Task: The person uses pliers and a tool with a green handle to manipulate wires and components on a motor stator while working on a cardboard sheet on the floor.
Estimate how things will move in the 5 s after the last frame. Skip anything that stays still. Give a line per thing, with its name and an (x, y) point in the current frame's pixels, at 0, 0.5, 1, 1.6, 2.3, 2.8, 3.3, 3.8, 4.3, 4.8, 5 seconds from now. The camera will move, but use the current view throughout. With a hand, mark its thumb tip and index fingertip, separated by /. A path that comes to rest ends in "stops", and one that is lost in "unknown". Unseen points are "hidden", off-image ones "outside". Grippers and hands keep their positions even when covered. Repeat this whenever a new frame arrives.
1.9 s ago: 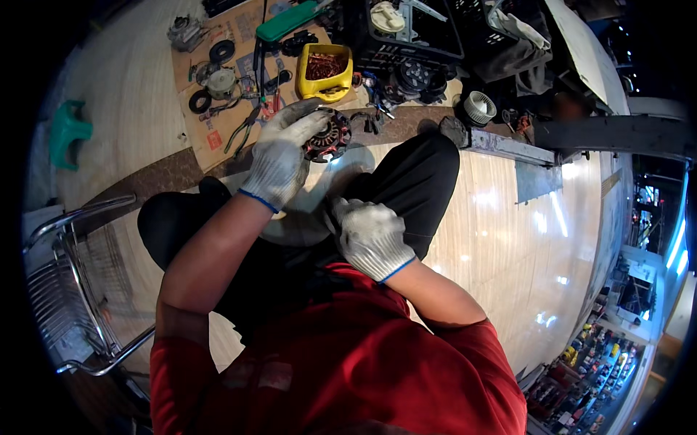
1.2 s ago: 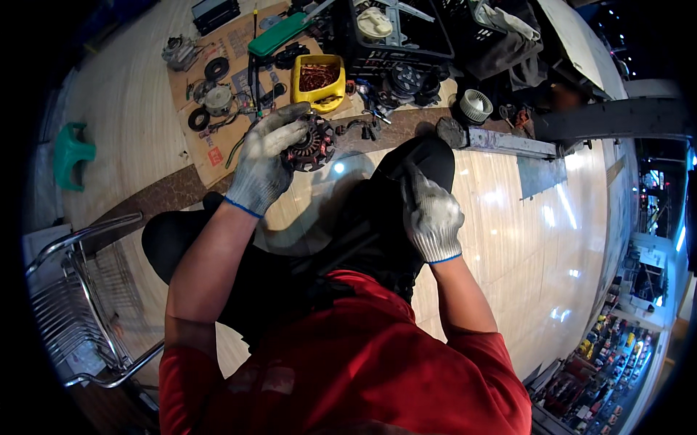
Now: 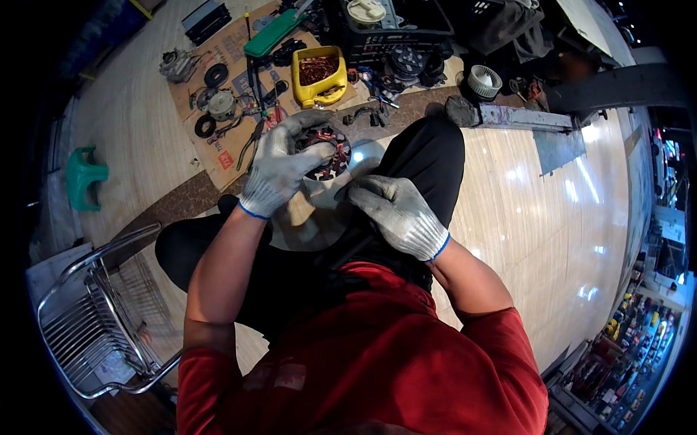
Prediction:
round motor stator with copper windings: (323, 152) (325, 159) (327, 164) (324, 146) (270, 124) (233, 127) (239, 135) (234, 129) (227, 114) (210, 106) (203, 104)
yellow-handled pliers: hidden hidden hidden hidden hidden hidden hidden (328, 97) (315, 54) (264, 98) (274, 100)
left hand: (330, 146)/(325, 117) (327, 147)/(325, 123) (330, 150)/(340, 129) (317, 138)/(332, 129) (271, 114)/(269, 99) (233, 119)/(229, 106) (245, 129)/(241, 119) (235, 120)/(233, 117) (223, 100)/(223, 98) (202, 98)/(200, 91) (194, 94)/(195, 87)
right hand: (353, 195)/(346, 196) (375, 167)/(366, 165) (371, 154)/(364, 152) (341, 132)/(344, 133) (331, 171)/(328, 170) (340, 27)/(353, 26) (330, 101)/(336, 94) (330, 94)/(338, 92) (326, 32)/(298, 49) (269, 78)/(261, 93) (275, 78)/(261, 100)

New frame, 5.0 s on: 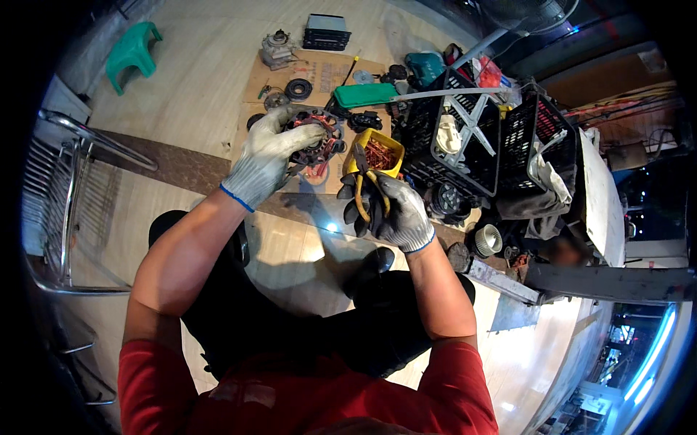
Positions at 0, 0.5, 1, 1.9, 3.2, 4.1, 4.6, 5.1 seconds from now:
round motor stator with copper windings: (314, 137) (319, 133) (323, 138) (319, 144) (301, 153) (308, 183) stops
yellow-handled pliers: (368, 187) (359, 166) (358, 166) (344, 168) (375, 186) hidden hidden hidden
left hand: (319, 125)/(315, 113) (319, 121)/(315, 111) (322, 128)/(315, 114) (327, 129)/(312, 119) (300, 142)/(290, 138) (313, 177)/(306, 180) (320, 137)/(311, 130) (298, 45)/(338, 59)
right hand: (386, 174)/(354, 174) (358, 181)/(375, 145) (355, 176)/(375, 143) (357, 179)/(366, 164) (386, 188)/(390, 185) (412, 194)/(416, 175) (388, 198)/(388, 175) (343, 192)/(339, 146)

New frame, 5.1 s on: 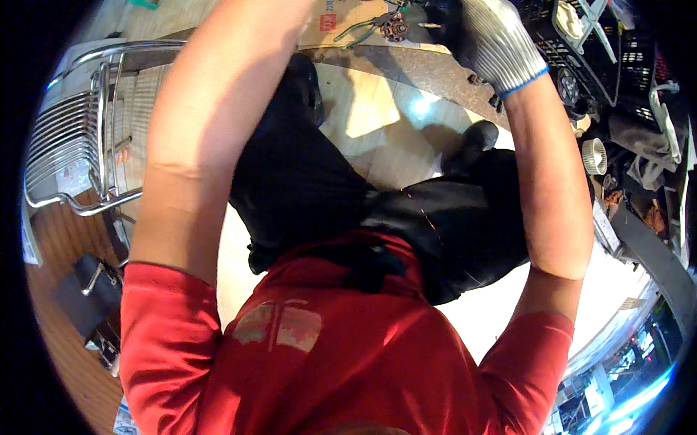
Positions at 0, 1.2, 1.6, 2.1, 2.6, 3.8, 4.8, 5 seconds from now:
right hand: (446, 20)/outside outside outside outside outside outside unknown

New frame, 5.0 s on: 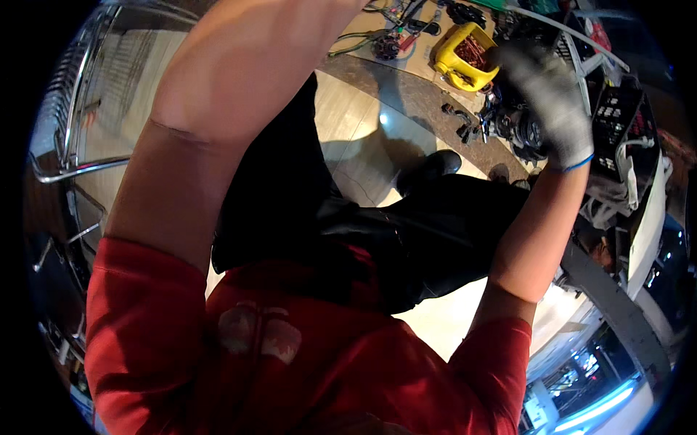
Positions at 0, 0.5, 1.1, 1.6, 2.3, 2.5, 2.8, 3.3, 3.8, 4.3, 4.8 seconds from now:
thin copper wire strand: (396, 232) (417, 206) outside outside outside outside outside (554, 12) outside outside (555, 26)
right hand: (504, 71)/(490, 59) (370, 154)/(361, 151) outside outside outside (488, 0)/outside (501, 5)/(480, 8) (540, 13)/(523, 20) (542, 7)/(522, 5) (501, 10)/(489, 5) (529, 25)/(519, 28)

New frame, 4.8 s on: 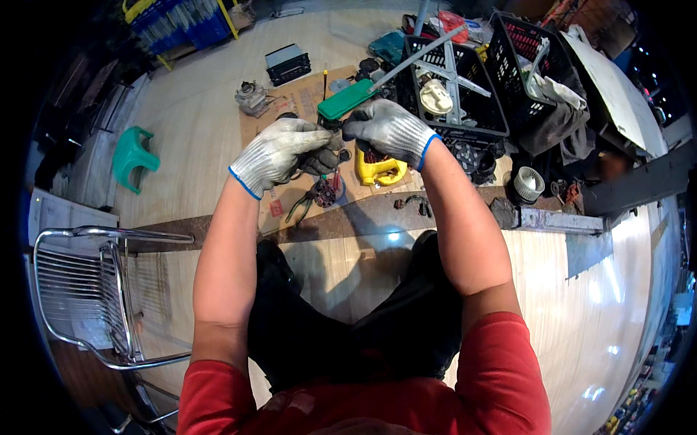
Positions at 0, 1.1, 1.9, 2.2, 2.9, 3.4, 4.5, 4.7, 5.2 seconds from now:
thin copper wire strand: (335, 130) (313, 113) (309, 117) (311, 118) (313, 116) (313, 117) (335, 120) (324, 120) (309, 118)
left hand: (325, 132)/(334, 140) (295, 93)/(313, 83) (290, 91)/(304, 89) (293, 92)/(306, 89) (294, 95)/(314, 78) (298, 96)/(312, 91) (327, 122)/(325, 125) (313, 104)/(324, 104) (295, 97)/(308, 92)
right hand: (347, 129)/(351, 133) (329, 137)/(326, 133) (325, 142)/(328, 140) (328, 142)/(331, 145) (330, 140)/(333, 138) (329, 146)/(333, 142) (343, 120)/(347, 124) (332, 132)/(334, 132) (325, 138)/(327, 141)

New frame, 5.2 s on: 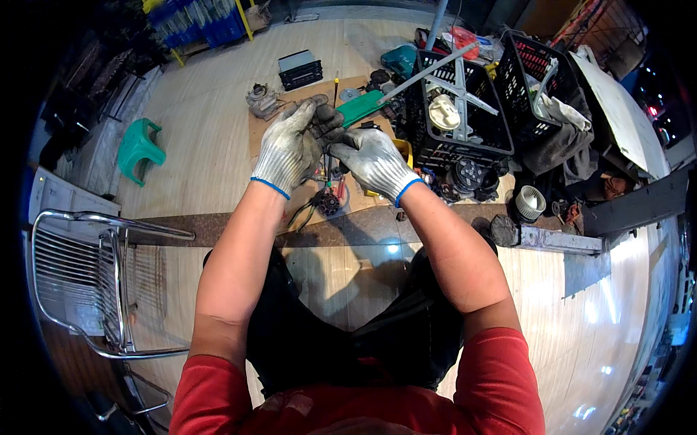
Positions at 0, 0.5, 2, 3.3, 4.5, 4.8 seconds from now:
thin copper wire strand: (319, 126) (332, 126) (311, 116) (332, 125) (342, 123) (345, 131)
left hand: (308, 104)/(320, 100) (321, 113)/(335, 116) (297, 104)/(314, 101) (323, 129)/(328, 124) (338, 123)/(348, 125) (348, 135)/(354, 142)
right hand: (334, 147)/(336, 150) (350, 151)/(357, 152) (330, 151)/(329, 151) (341, 130)/(340, 135) (355, 121)/(346, 113) (351, 123)/(341, 128)

